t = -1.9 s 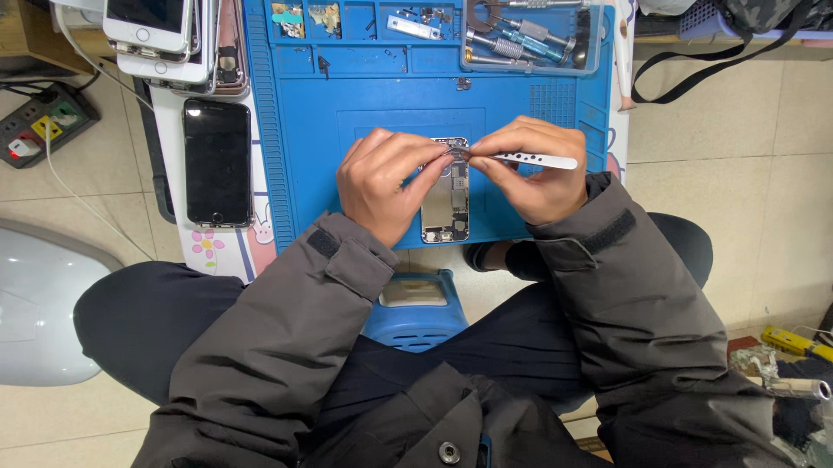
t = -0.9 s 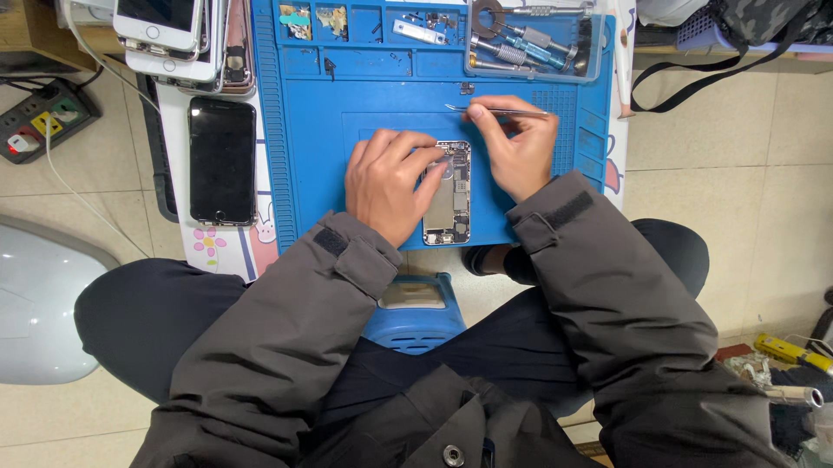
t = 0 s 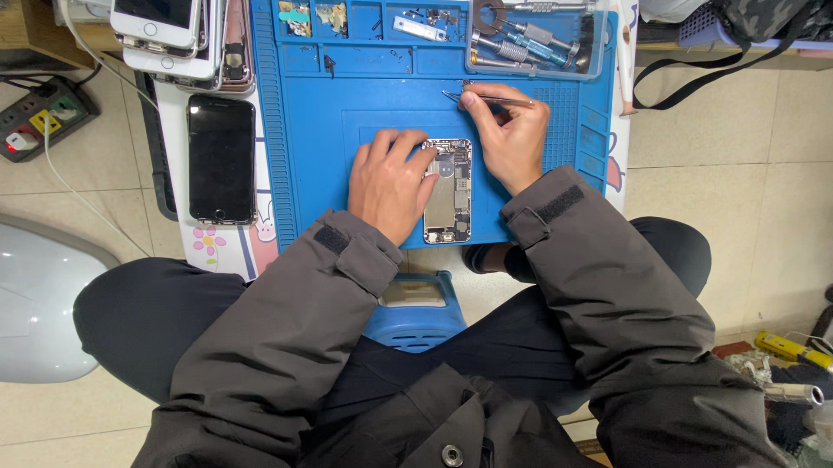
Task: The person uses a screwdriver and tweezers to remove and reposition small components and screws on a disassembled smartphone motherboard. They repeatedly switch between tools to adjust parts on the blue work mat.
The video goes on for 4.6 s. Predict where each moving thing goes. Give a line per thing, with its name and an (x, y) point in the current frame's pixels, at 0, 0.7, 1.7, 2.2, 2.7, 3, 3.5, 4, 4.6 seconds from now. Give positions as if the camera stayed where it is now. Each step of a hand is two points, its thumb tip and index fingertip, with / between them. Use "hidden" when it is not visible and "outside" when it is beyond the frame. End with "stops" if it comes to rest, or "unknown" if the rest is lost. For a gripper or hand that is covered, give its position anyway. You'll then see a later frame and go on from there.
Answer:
metal tweezers: (492, 99) (486, 100) (509, 99) (522, 157) (517, 161) (527, 147) (518, 128) stops
blue precision screwdriver: (539, 49) (539, 49) (539, 49) (539, 49) (539, 49) (539, 49) (539, 49) (537, 47) (577, 42)
left hand: (435, 178)/(434, 153) (433, 178)/(436, 151) (434, 179)/(435, 152) (435, 173)/(438, 149) (435, 172)/(436, 153) (428, 169)/(421, 148) (417, 165)/(440, 151) stops
right hand: (467, 97)/(465, 91) (464, 95)/(463, 90) (494, 87)/(490, 86) (504, 140)/(495, 138) (513, 156)/(499, 147) (527, 138)/(512, 137) (529, 113)/(524, 113) (552, 47)/(559, 34) (570, 36)/(576, 28)

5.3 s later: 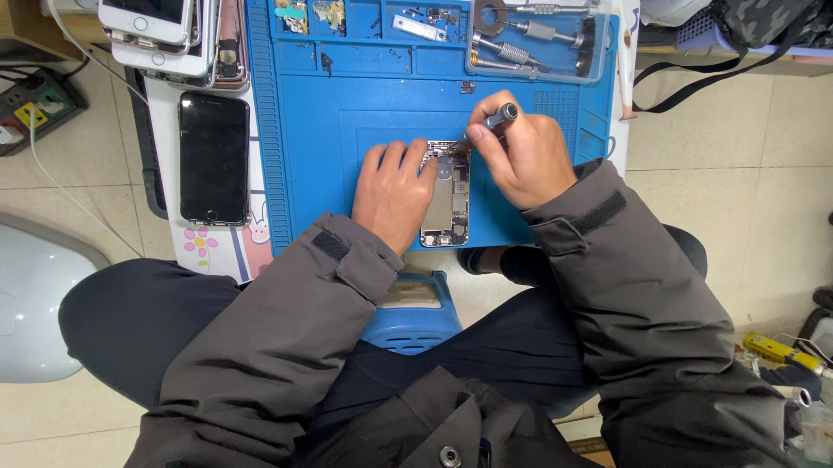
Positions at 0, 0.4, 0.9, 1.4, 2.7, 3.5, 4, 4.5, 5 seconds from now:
blue precision screwdriver: (492, 125) (475, 132) (472, 134) (472, 136) (456, 144) stops
right hand: (476, 128)/(476, 126) (459, 136)/(460, 133) (458, 138)/(458, 133) (450, 139)/(466, 115) (451, 138)/(450, 124) (445, 141)/(459, 135) (451, 146)/(457, 137) (448, 141)/(454, 137) (440, 140)/(460, 133)

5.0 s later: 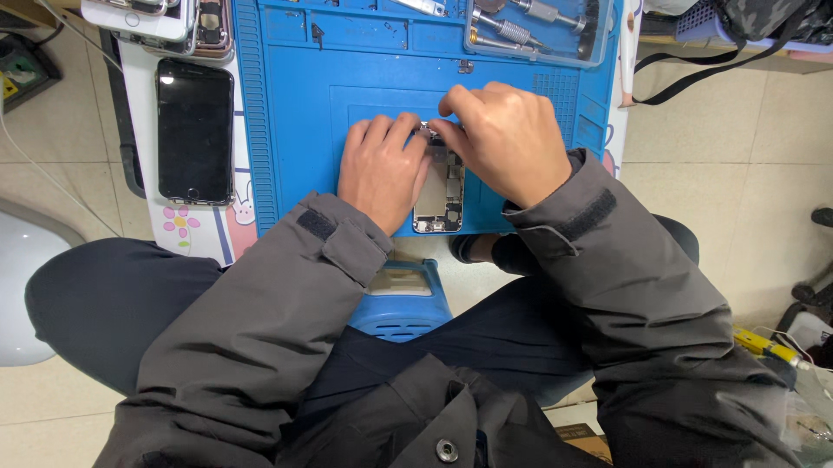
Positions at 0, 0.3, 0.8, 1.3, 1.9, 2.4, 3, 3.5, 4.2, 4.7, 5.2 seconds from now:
right hand: (436, 121)/(457, 113) (457, 126)/(446, 113) (462, 125)/(450, 119) (441, 135)/(453, 114) (462, 122)/(448, 120) (466, 121)/(447, 120) (460, 123)/(450, 117) (448, 115)/(447, 109) (452, 126)/(452, 112) (457, 124)/(438, 111) (458, 124)/(455, 117)

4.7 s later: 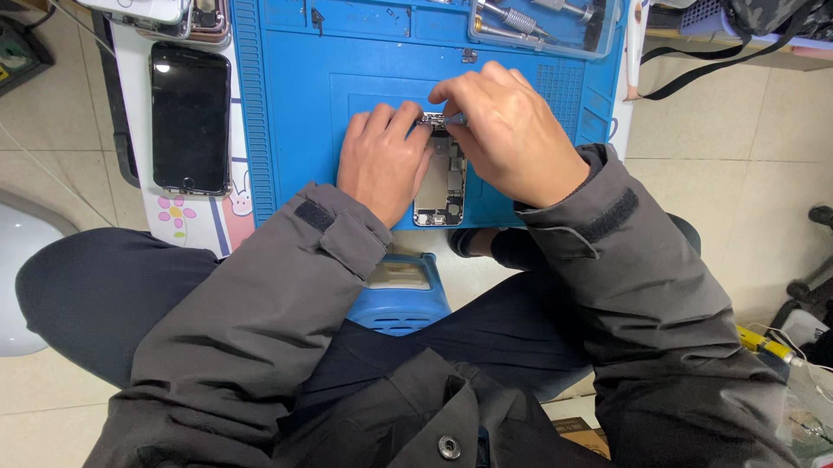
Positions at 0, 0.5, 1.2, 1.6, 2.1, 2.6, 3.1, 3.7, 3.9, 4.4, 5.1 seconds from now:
blue precision screwdriver: (456, 118) (460, 119) (588, 8) (553, 14) (549, 20) stops
silver precision screwdriver: (552, 3) (552, 3) (552, 3) (552, 3) outside outside (523, 70) (502, 80) (485, 89) (466, 96) (466, 115)
left hand: (428, 146)/(422, 136) (427, 147)/(423, 133) (411, 141)/(436, 123) (410, 140)/(436, 126) (425, 145)/(428, 132) (428, 151)/(425, 133) (429, 152)/(426, 130) (428, 152)/(429, 131) (427, 152)/(427, 135) stops
right hand: (460, 115)/(442, 102) (461, 115)/(458, 108) (575, 7)/outside (542, 10)/(547, 0) (568, 4)/outside outside (501, 82)/(506, 70) (479, 99)/(496, 46) (458, 113)/(480, 57) (450, 118)/(465, 68) (453, 109)/(462, 107)

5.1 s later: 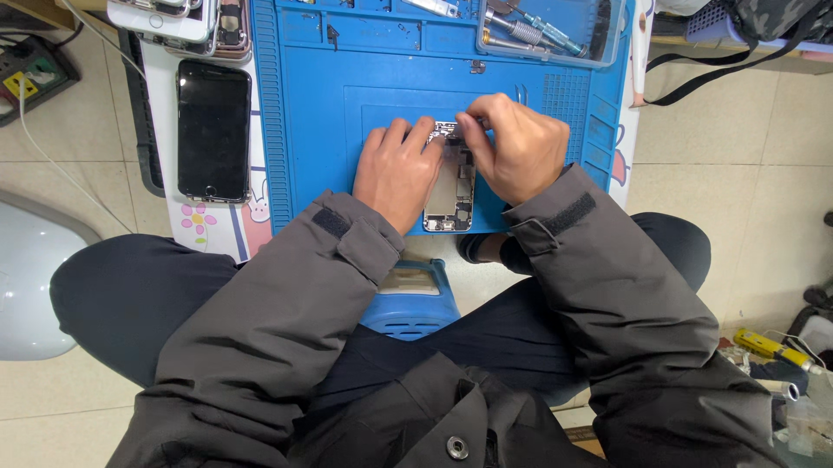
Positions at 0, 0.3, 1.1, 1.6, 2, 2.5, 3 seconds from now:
right hand: (462, 119)/(471, 117) (451, 102)/(481, 116) (467, 111)/(453, 102) (469, 119)/(461, 108) (459, 120)/(462, 107) (461, 124)/(461, 107) (475, 127)/(468, 116)

